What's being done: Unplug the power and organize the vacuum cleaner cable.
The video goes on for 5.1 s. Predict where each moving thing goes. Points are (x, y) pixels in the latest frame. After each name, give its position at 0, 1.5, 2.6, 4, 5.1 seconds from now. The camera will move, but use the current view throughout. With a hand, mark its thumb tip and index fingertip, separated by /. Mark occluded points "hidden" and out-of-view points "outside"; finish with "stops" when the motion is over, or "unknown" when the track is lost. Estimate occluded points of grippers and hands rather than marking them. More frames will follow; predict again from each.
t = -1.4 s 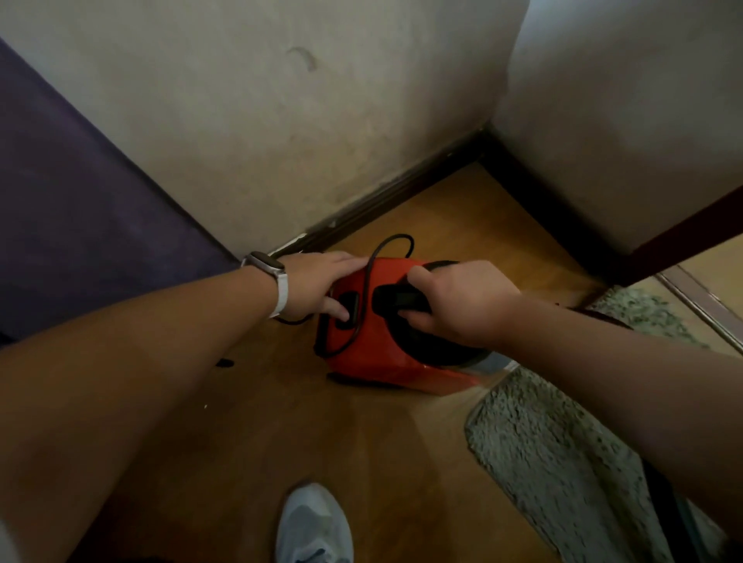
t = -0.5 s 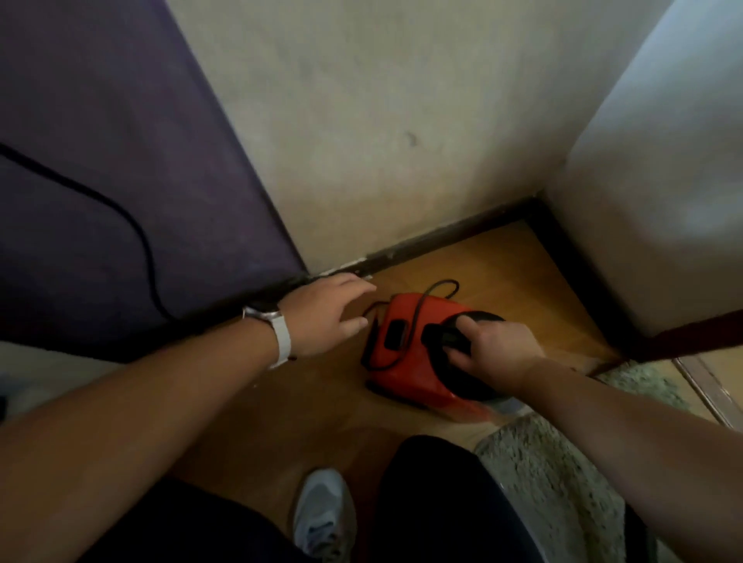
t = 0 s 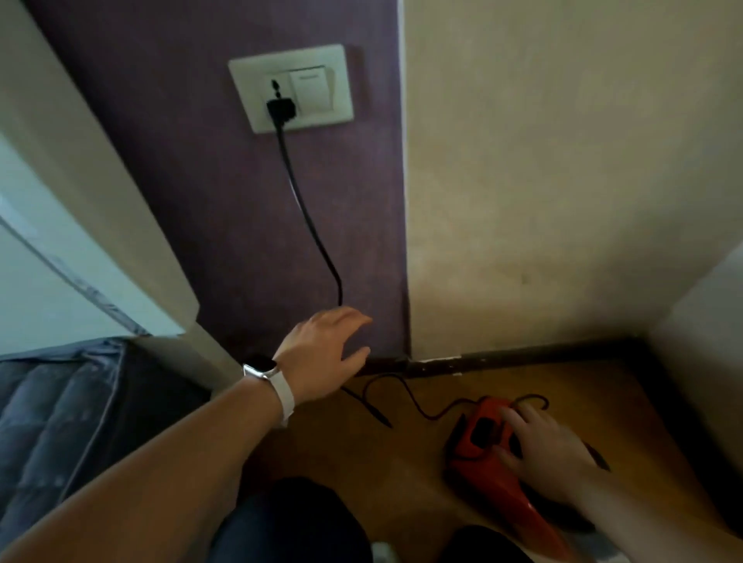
red canister vacuum cleaner: (517, 482) hidden (564, 454) stops
black power cord with plug: (331, 267) (298, 244) (442, 277) (476, 209) (572, 250)
left hand: (369, 343)/(370, 311) (276, 115)/(264, 153) (468, 285)/(456, 283) (504, 155)/(525, 164) (625, 276)/(643, 259)
right hand: (489, 442)/(492, 403) (301, 287)/(306, 310) (478, 255)/(488, 270) (546, 273)/(571, 298) (584, 196)/(595, 164)

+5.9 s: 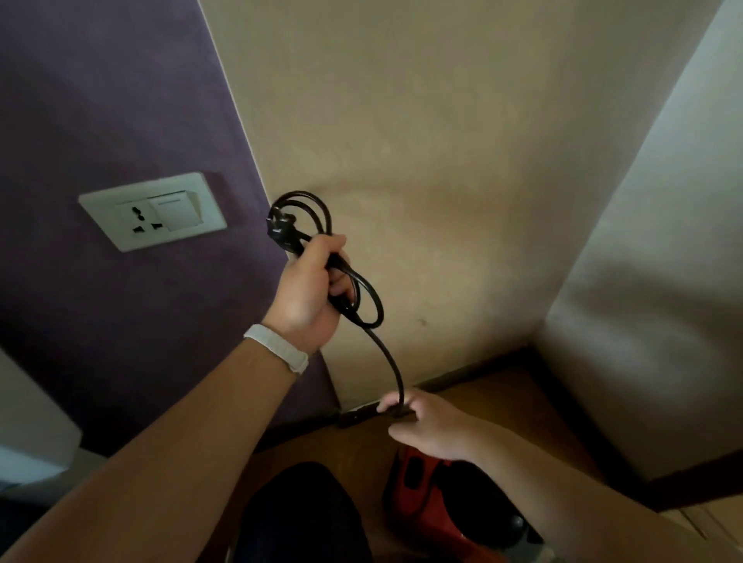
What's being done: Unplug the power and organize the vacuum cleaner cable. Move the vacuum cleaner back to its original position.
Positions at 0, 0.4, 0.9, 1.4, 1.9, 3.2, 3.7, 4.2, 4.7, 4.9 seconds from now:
red canister vacuum cleaner: (459, 505) (459, 505) (459, 505) (459, 505) (459, 505) (459, 505) (477, 482) (491, 502) (498, 534) (499, 547)
black power cord with plug: (331, 261) (339, 331) (397, 342) (392, 340) (350, 320) (431, 429) (522, 503) (521, 510) (515, 495) (513, 495)
black vacuum hose with floor nozzle: (565, 524) (565, 524) (565, 524) (565, 524) (565, 524) (565, 524) (634, 497) (655, 551) outside outside
left hand: (345, 243)/(335, 264) (358, 340)/(359, 328) (433, 365)/(389, 304) (418, 350)/(416, 345) (375, 325)/(377, 333) (439, 451)/(439, 447) (500, 516)/(502, 486) (505, 501)/(507, 482) stops
right hand: (392, 427)/(373, 413) (428, 352)/(427, 362) (409, 305)/(397, 303) (414, 302)/(407, 324) (392, 424)/(390, 428) (473, 447)/(477, 457) (520, 516)/(516, 492) outside/(606, 545) outside outside

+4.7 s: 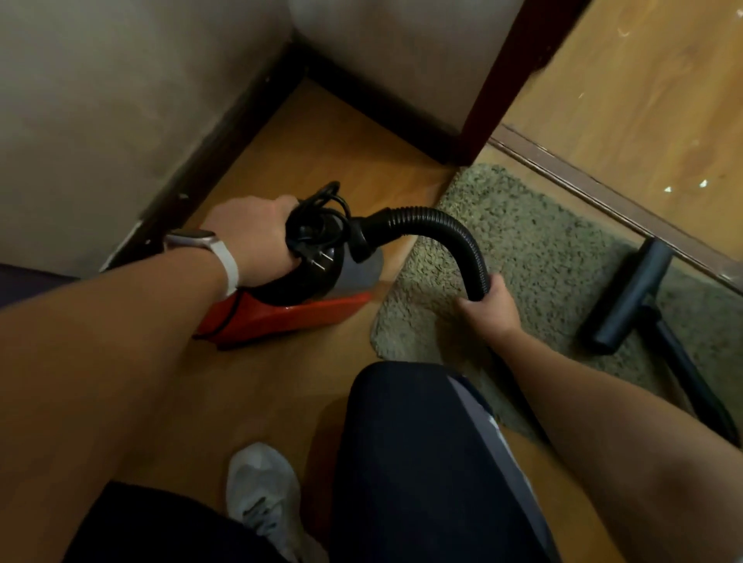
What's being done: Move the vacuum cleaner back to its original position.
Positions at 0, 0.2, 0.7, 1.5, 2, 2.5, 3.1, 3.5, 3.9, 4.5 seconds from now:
red canister vacuum cleaner: (290, 284) (300, 299) (307, 314) hidden hidden hidden hidden hidden hidden hidden
black vacuum hose with floor nozzle: (478, 290) (494, 333) (621, 361) hidden hidden hidden hidden hidden hidden hidden
left hand: (305, 239)/(294, 221) (309, 238)/(294, 222) (314, 247)/(298, 241) unknown
right hand: (457, 299)/(477, 280) (470, 335)/(487, 325) (538, 340)/(553, 333) unknown

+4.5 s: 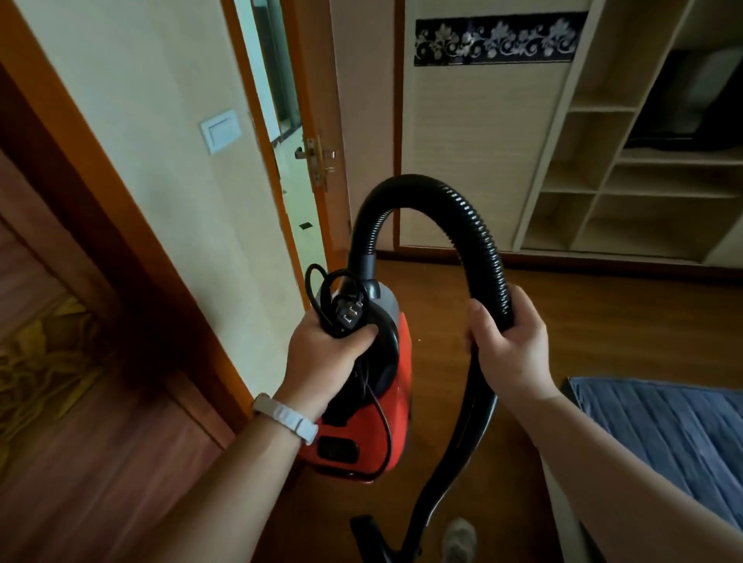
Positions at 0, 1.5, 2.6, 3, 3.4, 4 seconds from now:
red canister vacuum cleaner: (363, 389) (505, 158) (653, 130) (708, 122) outside outside
black power cord with plug: (340, 305) (512, 128) (668, 106) (732, 102) outside outside
black vacuum hose with floor nozzle: (492, 302) (580, 125) outside outside outside outside
left hand: (373, 328)/(366, 320) (518, 141)/(514, 143) (673, 113)/(662, 120) (729, 112)/(726, 111) outside outside
right hand: (468, 303)/(474, 295) (569, 128)/(573, 123) (736, 102)/(742, 98) outside outside outside

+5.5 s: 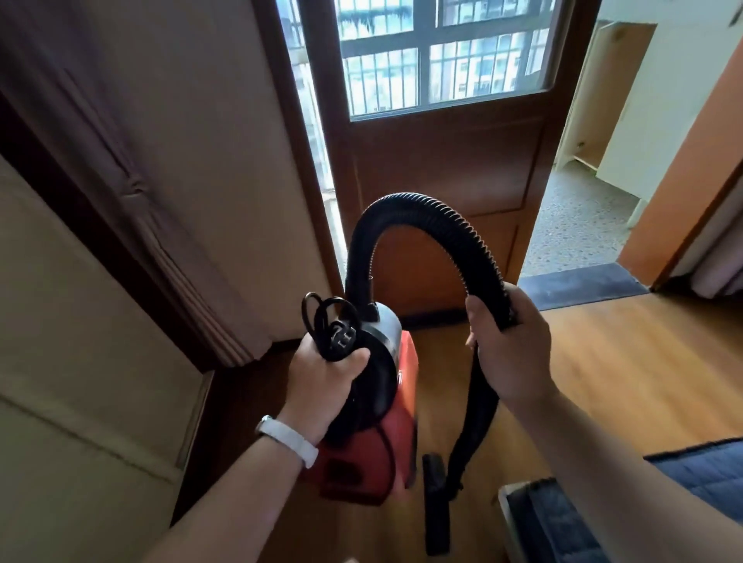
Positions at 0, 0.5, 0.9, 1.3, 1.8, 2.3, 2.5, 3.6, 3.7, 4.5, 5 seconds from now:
red canister vacuum cleaner: (369, 409) (423, 274) (463, 216) (536, 202) (617, 165) (672, 143) (692, 126) outside outside outside outside
black power cord with plug: (333, 329) (414, 226) (473, 179) (542, 167) (626, 132) (696, 117) (724, 105) outside outside outside outside
black vacuum hose with floor nozzle: (490, 302) (521, 200) (577, 152) (641, 140) (740, 104) outside outside outside outside outside outside
left hand: (368, 352)/(349, 346) (430, 242)/(422, 236) (482, 193)/(476, 186) (552, 179)/(547, 174) (635, 145)/(631, 138) (697, 127)/(696, 125) (721, 119)/(724, 107) outside outside outside outside
right hand: (469, 299)/(473, 303) (507, 198)/(512, 209) (567, 147)/(568, 153) (631, 136)/(632, 142) (729, 102)/(731, 106) outside outside outside outside outside outside

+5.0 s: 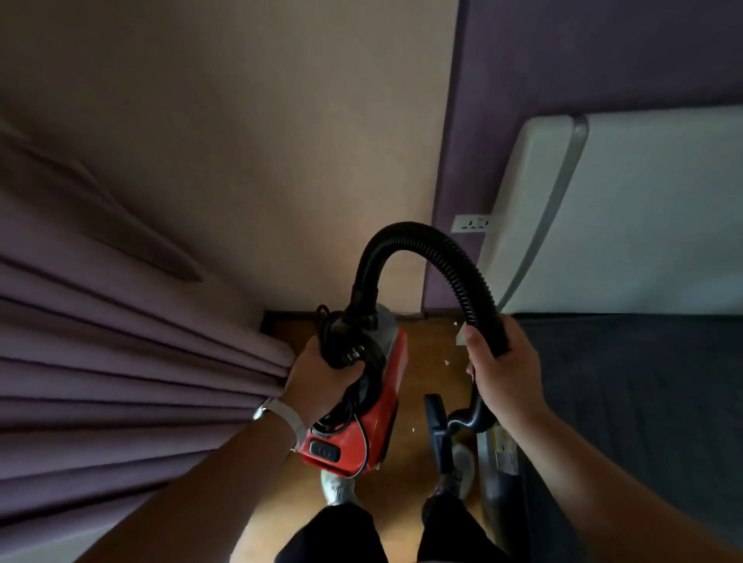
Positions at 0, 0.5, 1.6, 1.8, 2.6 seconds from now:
red canister vacuum cleaner: (360, 395) (384, 361) (414, 366) (423, 371) (423, 371)
black power cord with plug: (345, 342) (376, 335) (415, 351) (425, 351) (420, 345)
black vacuum hose with floor nozzle: (485, 323) (483, 299) (446, 315) (451, 314) (452, 319)
left hand: (360, 363)/(337, 341) (392, 351)/(372, 337) (425, 360)/(411, 357) (435, 360)/(422, 357) (430, 352)/(416, 346)
right hand: (466, 330)/(470, 326) (469, 301)/(476, 301) (437, 315)/(446, 308) (442, 312)/(451, 306) (445, 319)/(451, 314)

